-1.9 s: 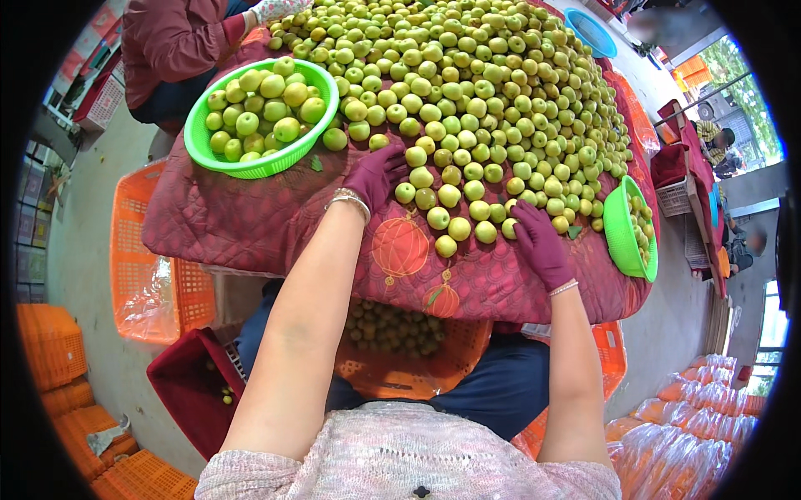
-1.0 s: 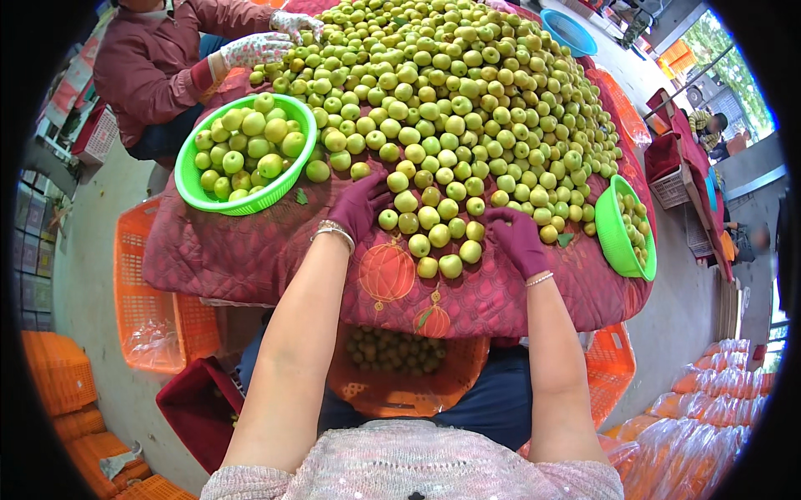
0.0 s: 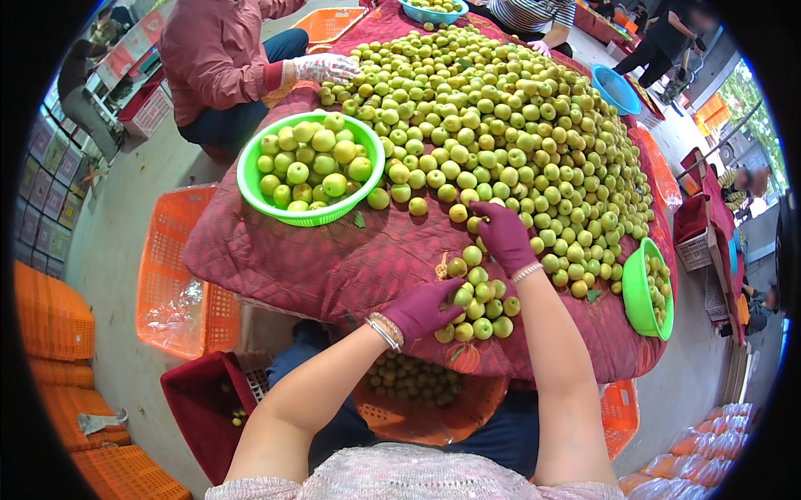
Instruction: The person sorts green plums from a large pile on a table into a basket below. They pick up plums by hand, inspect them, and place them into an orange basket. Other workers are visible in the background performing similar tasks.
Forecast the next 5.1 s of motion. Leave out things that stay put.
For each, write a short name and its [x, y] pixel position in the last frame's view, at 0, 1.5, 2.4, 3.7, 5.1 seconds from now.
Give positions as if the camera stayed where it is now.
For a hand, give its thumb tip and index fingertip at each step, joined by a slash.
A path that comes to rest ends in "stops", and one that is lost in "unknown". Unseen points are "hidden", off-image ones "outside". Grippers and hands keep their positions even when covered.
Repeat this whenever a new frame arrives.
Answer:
handful of green plums: hidden [386, 271] [405, 279] [417, 277] [437, 298]
yellow-green plum: hidden hidden hidden [409, 179] [212, 375]
left hand: [461, 309]/[464, 283] [387, 247]/[393, 248] [401, 253]/[409, 254] [412, 253]/[427, 253] [438, 272]/[445, 272]
right hand: [480, 220]/[474, 206] [382, 201]/[375, 180] [478, 291]/[477, 261] [404, 191]/[397, 166] [228, 406]/[199, 356]

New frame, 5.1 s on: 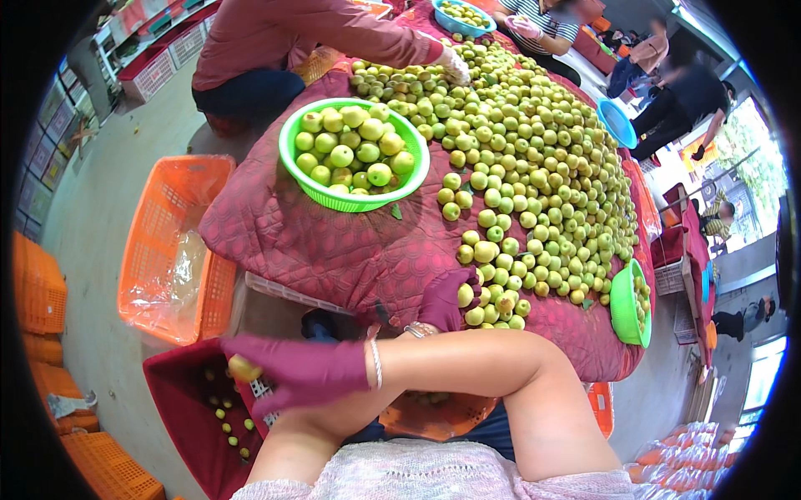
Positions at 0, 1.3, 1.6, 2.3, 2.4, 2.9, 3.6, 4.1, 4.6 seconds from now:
handful of green plums: [466, 295] [427, 253] [445, 256] [468, 280] [471, 282] [465, 292] [476, 312] [471, 306] [472, 299]
green plum: hidden hidden hidden hidden hidden [491, 184] [390, 258] hidden hidden
left hand: [470, 271]/[474, 272] [412, 222]/[435, 217] [418, 228]/[444, 226] [468, 257]/[478, 241] [475, 262]/[480, 241] [472, 276]/[471, 264] [477, 287]/[493, 289] [474, 288]/[484, 281] [465, 276]/[487, 264]
right hand: [263, 403]/[228, 344] [452, 189]/[455, 174] [558, 173]/[556, 163] [493, 203]/[495, 185] [525, 180]/[533, 161] [494, 181]/[491, 172] [389, 275]/[382, 248] [430, 190]/[429, 184] [473, 246]/[477, 211]

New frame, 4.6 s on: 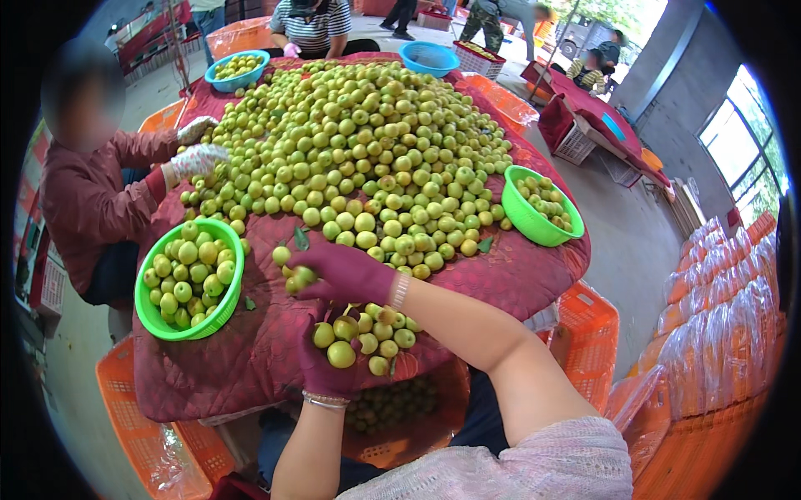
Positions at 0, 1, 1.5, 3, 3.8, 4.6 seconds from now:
handful of green plums: [337, 340] [474, 296] [528, 198] hidden hidden hidden
large pale yellow plum: hidden [520, 278] [542, 277] [544, 263] [533, 253] [503, 303]
left hand: [314, 328]/[330, 301] [465, 275]/[475, 260] [526, 168]/[530, 176] [503, 233]/[496, 236] [399, 367]/[397, 355] [315, 394]/[315, 380]
right hand: [303, 298]/[288, 265] [523, 265]/[517, 253] [538, 269]/[542, 254] [537, 265]/[546, 247] [514, 260]/[538, 234] [515, 284]/[495, 284]

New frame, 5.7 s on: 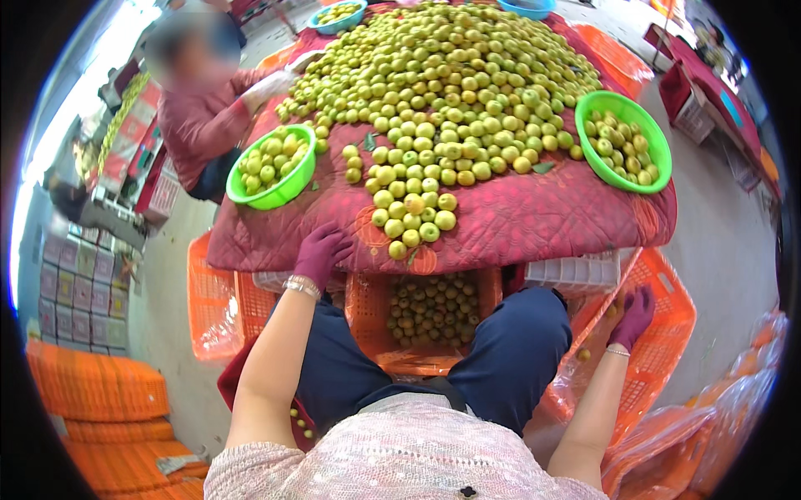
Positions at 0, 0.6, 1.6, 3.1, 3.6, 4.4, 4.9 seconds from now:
green plum: hidden [398, 219] [405, 203] [392, 193] hidden hidden hidden
pair of yellow-green plums: hidden [449, 191] [475, 183] [438, 183] [441, 181] [443, 179] [566, 125]
left hand: [335, 234]/[337, 221] [384, 203]/[381, 190] [403, 212]/[401, 188] [376, 186]/[399, 176] [249, 357]/[252, 354] [374, 223]/[373, 202] [383, 191]/[383, 181]
right hand: [640, 291]/[644, 285] [438, 191]/[441, 183] [476, 185]/[476, 168] [440, 150]/[413, 165] [447, 168]/[430, 158] [440, 178]/[446, 155] [554, 136]/[557, 131]

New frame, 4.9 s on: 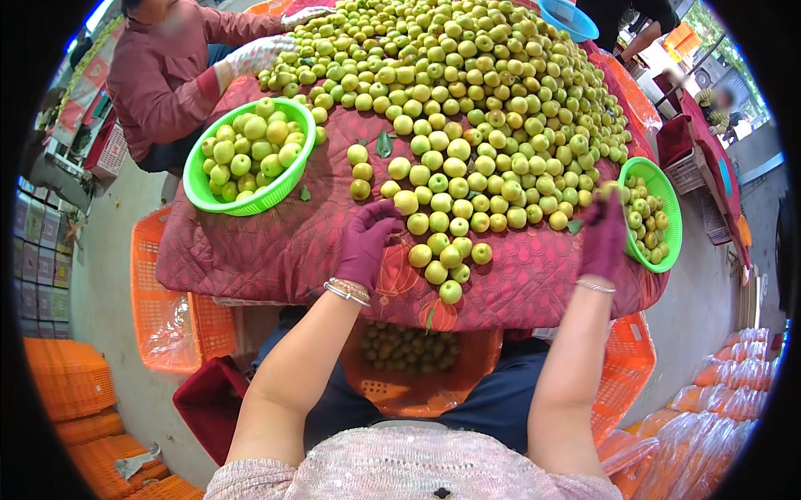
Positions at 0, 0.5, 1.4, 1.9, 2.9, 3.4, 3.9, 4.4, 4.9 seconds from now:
yellow-green plum: hidden hidden hidden [497, 220] [488, 237] [560, 204] hidden hidden hidden
cluster of green plums: [446, 259] [440, 257] [447, 283] hidden hidden hidden hidden hidden hidden
cluster of green plums: hidden hidden hidden [452, 236] [450, 269] [447, 330] hidden hidden hidden
cluster of green plums: hidden hidden hidden hidden hidden hidden hidden [469, 198] [426, 212]
left hand: [395, 221]/[395, 205] [399, 217]/[396, 192] [445, 250]/[449, 222] [404, 194]/[401, 181] [447, 240]/[447, 214] [445, 317]/[459, 303] [416, 238]/[420, 220] [388, 188]/[389, 167] [409, 183]/[411, 169]
right hand: [597, 200]/[598, 193] [458, 261]/[456, 235] [448, 243]/[452, 222] [503, 225]/[503, 207] [482, 257]/[479, 221] [560, 200]/[550, 201] [641, 231]/[647, 223] [527, 189]/[538, 175] [432, 235]/[431, 198]

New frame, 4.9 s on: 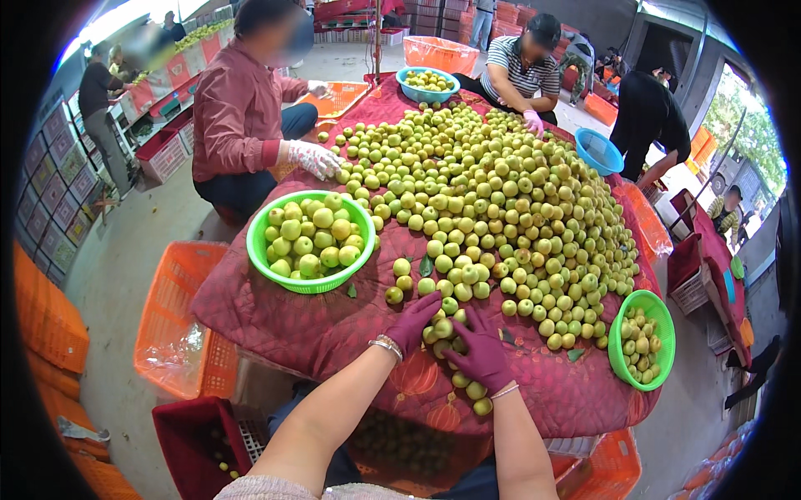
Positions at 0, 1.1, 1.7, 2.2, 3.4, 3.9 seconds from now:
yellow-green plum: hidden [454, 360] [476, 355] hidden [517, 368] hidden
cluster of green plums: [448, 331] [465, 356] [467, 363] [467, 363] [448, 401] [459, 402]
left hand: [439, 305]/[443, 292] [436, 306]/[449, 311] [439, 309]/[451, 312] [440, 309]/[445, 304] [449, 350]/[454, 336] [458, 271]/[451, 250]
right hand: [450, 351]/[456, 321] [473, 359]/[471, 345] [467, 359]/[476, 341] [518, 353]/[517, 340] [513, 355]/[509, 341] [557, 337]/[573, 319]

